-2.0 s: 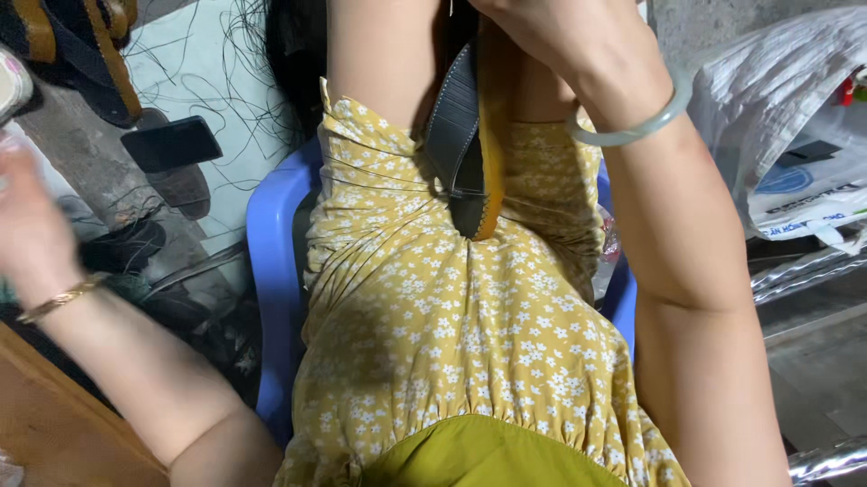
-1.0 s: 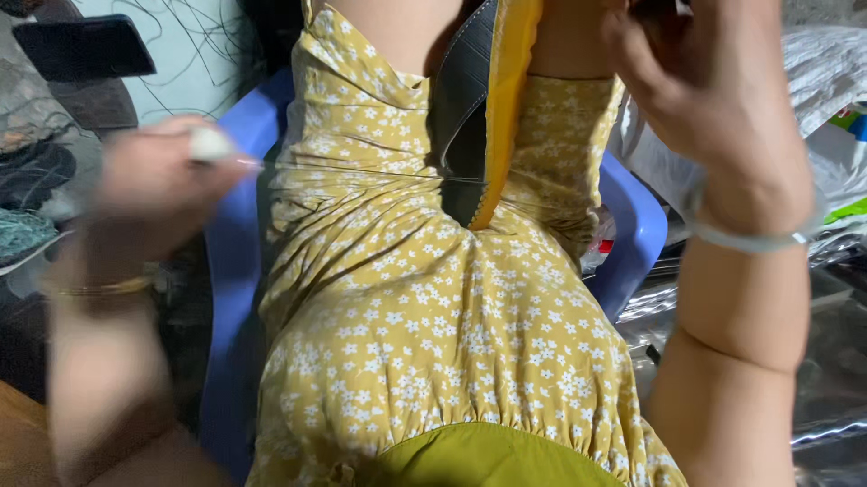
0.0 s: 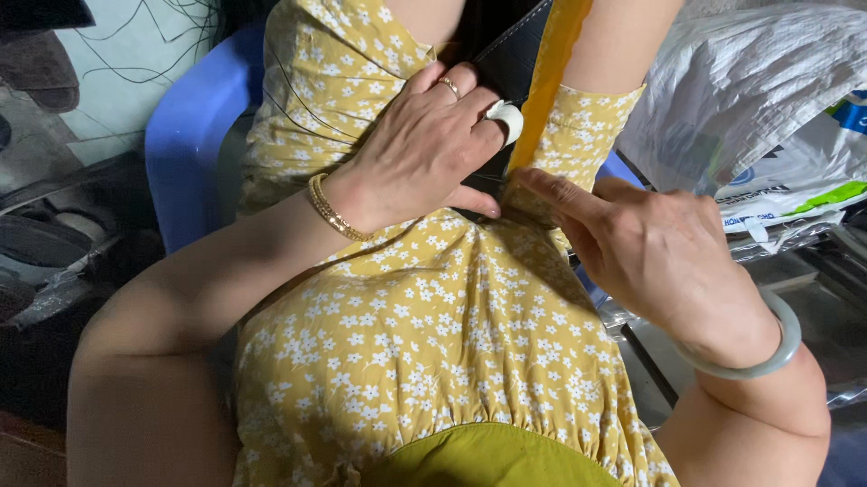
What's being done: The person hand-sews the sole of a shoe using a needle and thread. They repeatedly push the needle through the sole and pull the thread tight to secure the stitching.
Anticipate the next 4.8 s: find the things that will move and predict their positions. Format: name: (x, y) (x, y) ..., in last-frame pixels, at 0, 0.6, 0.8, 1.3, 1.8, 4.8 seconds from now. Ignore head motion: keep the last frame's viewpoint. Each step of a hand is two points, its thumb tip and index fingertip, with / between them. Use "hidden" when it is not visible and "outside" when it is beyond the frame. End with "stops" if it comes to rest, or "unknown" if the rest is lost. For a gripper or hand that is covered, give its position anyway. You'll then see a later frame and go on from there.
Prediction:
black sewing thread: (298, 108) (320, 95) (386, 124) (345, 109) (573, 179) hidden
left hand: (496, 222)/(483, 138) (489, 215)/(457, 189) (495, 261)/(510, 235) (476, 207)/(499, 144) (473, 154)/(538, 142) unknown
right hand: (564, 218)/(525, 173) (545, 206)/(543, 184) (564, 190)/(563, 183) (560, 210)/(536, 152) (642, 294)/(614, 238) (593, 220)/(554, 163)

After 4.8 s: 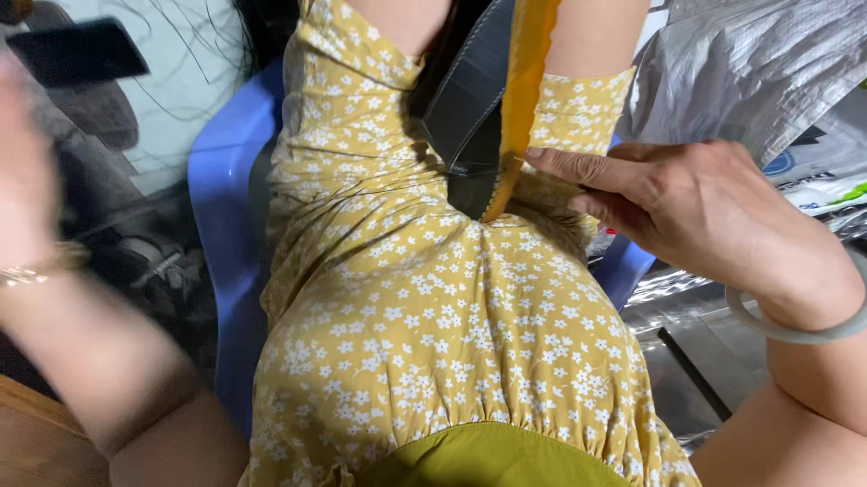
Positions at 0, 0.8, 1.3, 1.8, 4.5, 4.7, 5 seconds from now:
black sandal with yellow sole: (499, 88) (510, 64) (497, 88) (494, 95) (493, 90) (493, 90) (512, 68)
wooden-handled sewing awl: hidden hidden (547, 172) hidden (620, 165) hidden hidden
black sewing thread: hidden hidden hidden hidden (458, 158) (454, 157) (298, 134)
right hand: (590, 210)/(542, 155) (530, 188)/(514, 161) (544, 183)/(535, 148) (541, 189)/(513, 136) (622, 182)/(586, 132) (579, 198)/(534, 151) (581, 198)/(531, 144)

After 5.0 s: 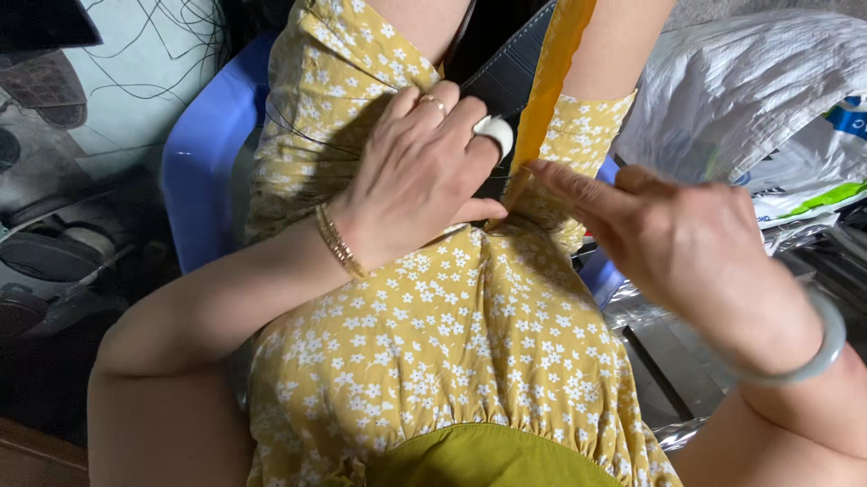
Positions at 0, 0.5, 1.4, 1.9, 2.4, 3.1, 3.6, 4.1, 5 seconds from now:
black sandal with yellow sole: (528, 88) (532, 84) (514, 96) (517, 100) (504, 110) (504, 110) (504, 110) (504, 110) (518, 88)
wooden-handled sewing awl: hidden hidden (540, 174) hidden hidden hidden hidden (723, 153) (598, 188)
black sewing thread: (312, 135) (304, 138) (320, 153) (574, 182) (546, 177) (546, 183) (470, 160) (414, 131) (321, 82)
left hand: (504, 224)/(475, 161) (503, 221)/(478, 140) (487, 194)/(465, 189) (502, 180)/(535, 136) (405, 150)/(347, 125) (364, 257)/(290, 245) unknown
right hand: (586, 216)/(545, 163) (539, 209)/(528, 177) (539, 188)/(532, 142) (710, 238)/(660, 192) (562, 232)/(597, 192) (766, 114)/(771, 94) (698, 163)/(662, 215) (623, 152)/(680, 136) (593, 192)/(532, 150)

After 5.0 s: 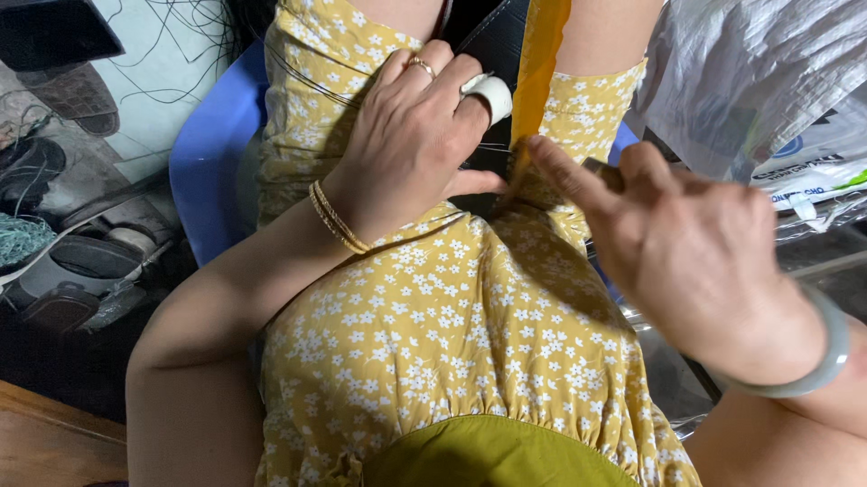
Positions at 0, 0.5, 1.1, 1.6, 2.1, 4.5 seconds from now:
wooden-handled sewing awl: (606, 176) (614, 180) (693, 201) (755, 217) hidden hidden
black sewing thread: (314, 84) (328, 81) (332, 93) (573, 161) (487, 141) (471, 149)
left hand: (503, 195)/(462, 129) (499, 193)/(466, 120) (474, 149)/(464, 131) (502, 159)/(540, 110) (366, 91)/(298, 31) (44, 49)/(19, 9)
right hand: (601, 180)/(533, 139) (528, 291)/(520, 277) (565, 166)/(529, 107) (728, 219)/(646, 177) (630, 233)/(638, 207) (605, 194)/(560, 136)

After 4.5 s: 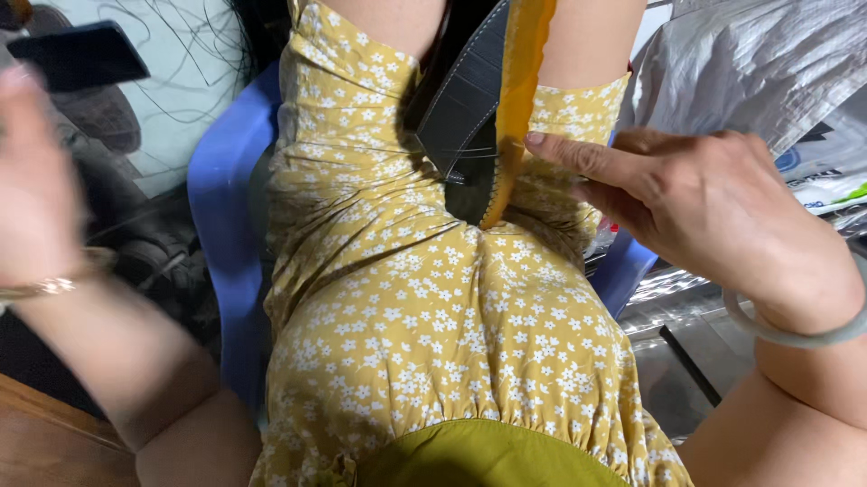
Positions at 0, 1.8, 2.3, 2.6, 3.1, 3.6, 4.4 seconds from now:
black sandal with yellow sole: (490, 95) (490, 95) (490, 95) (490, 95) (490, 95) (511, 70) (506, 79)
wooden-handled sewing awl: hidden (601, 164) (601, 164) (601, 164) (677, 182) (762, 202) hidden
black sewing thread: (463, 154) hidden (311, 123) (312, 122) (316, 111) (571, 148) hidden
left hand: (68, 57)/(48, 23) (469, 159)/(476, 139) (476, 153)/(467, 123) (474, 159)/(465, 96) (464, 169)/(451, 139) (497, 147)/(527, 97) (490, 237)/(501, 193)

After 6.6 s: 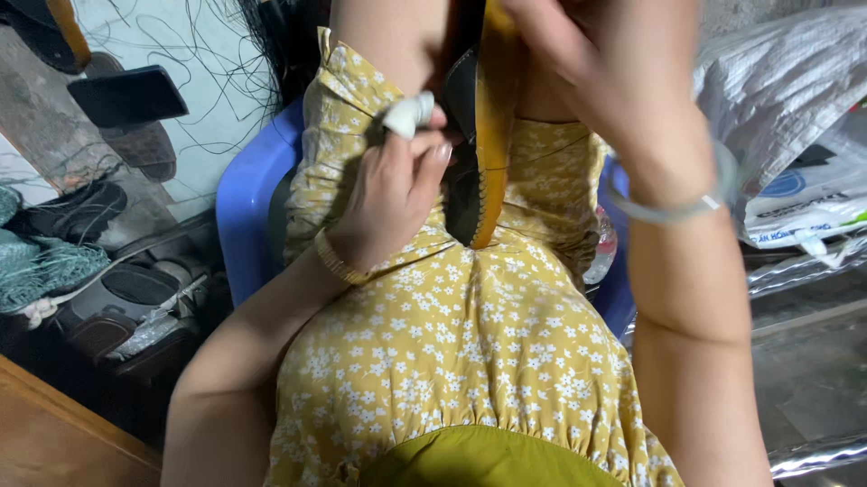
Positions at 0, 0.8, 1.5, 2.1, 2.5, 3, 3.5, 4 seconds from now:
black sandal with yellow sole: hidden (483, 120) (499, 98) (508, 99) (480, 105) (485, 120) (487, 117) (475, 126)
wooden-handled sewing awl: hidden hidden hidden (546, 171) (534, 163) (519, 154) (625, 174) hidden
black sewing thread: hidden (398, 198) (305, 160) (317, 184) (317, 176) (318, 164) (502, 154) (447, 146)
left hand: (452, 154)/(443, 140) (162, 155)/(117, 161) (495, 205)/(441, 142) (505, 204)/(455, 135) (459, 175)/(444, 173) (456, 165)/(457, 119) (476, 177)/(463, 128) (364, 127)/(335, 167)

